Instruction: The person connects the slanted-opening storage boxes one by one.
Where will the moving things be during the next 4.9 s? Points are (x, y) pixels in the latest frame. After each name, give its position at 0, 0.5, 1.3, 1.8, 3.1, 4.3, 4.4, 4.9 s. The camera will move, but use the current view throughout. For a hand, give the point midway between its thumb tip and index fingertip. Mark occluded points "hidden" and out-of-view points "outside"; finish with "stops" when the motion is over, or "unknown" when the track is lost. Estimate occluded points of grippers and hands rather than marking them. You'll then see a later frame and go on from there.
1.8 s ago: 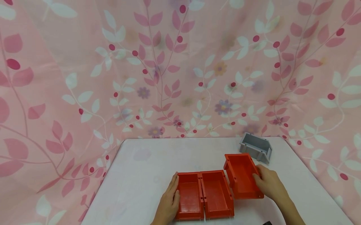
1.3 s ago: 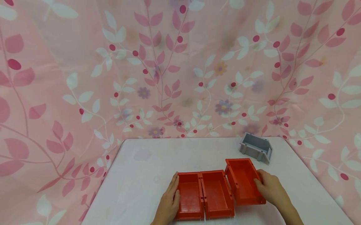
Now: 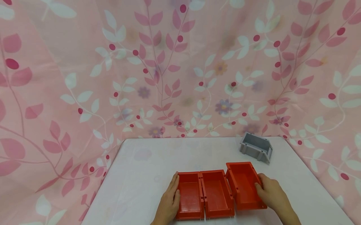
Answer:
red storage box: (245, 186) (245, 185) (251, 182) (252, 184) (252, 184) stops
right hand: (255, 183) (255, 185) (219, 164) (216, 165) (216, 167) stops

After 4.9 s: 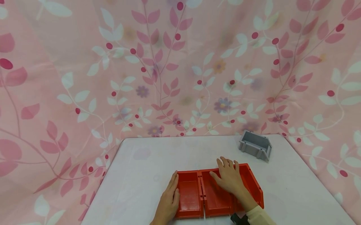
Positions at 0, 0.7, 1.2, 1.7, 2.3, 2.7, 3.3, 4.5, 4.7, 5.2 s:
red storage box: (249, 184) (248, 186) (247, 186) (246, 187) (244, 187) (244, 187) (240, 189) stops
right hand: (214, 168) (213, 170) (213, 171) (215, 170) (215, 169) (214, 168) (228, 151) (261, 140) (261, 142) (263, 145)

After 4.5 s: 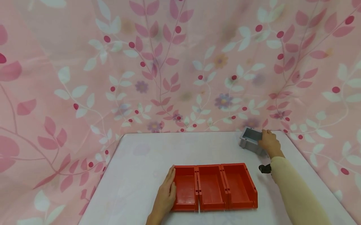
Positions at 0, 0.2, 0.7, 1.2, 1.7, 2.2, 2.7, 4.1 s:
gray storage box: (254, 141) (254, 142) (254, 147) (256, 146) (259, 141) (260, 144) (264, 151) (267, 174)
right hand: (262, 137) (262, 139) (264, 142) (268, 143) (271, 140) (274, 144) (278, 150) (283, 173)

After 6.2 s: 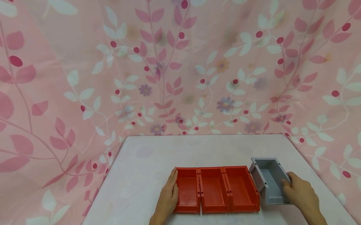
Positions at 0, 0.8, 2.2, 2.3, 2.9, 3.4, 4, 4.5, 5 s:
red storage box: (187, 190) (187, 191) (187, 190) (186, 190) (173, 189) (165, 190) stops
red storage box: (214, 190) (214, 190) (214, 190) (214, 190) (199, 188) (192, 189) stops
red storage box: (241, 189) (241, 189) (241, 189) (241, 189) (226, 187) (219, 188) stops
gray storage box: (271, 181) (270, 179) (270, 182) (270, 181) (260, 180) (249, 180) (248, 181) (246, 181) (251, 181)
left hand: (176, 177) (176, 177) (176, 177) (175, 177) (162, 177) (155, 177) stops
right hand: (286, 180) (286, 179) (284, 183) (285, 181) (274, 179) (262, 179) (261, 180) (261, 182) (228, 159)

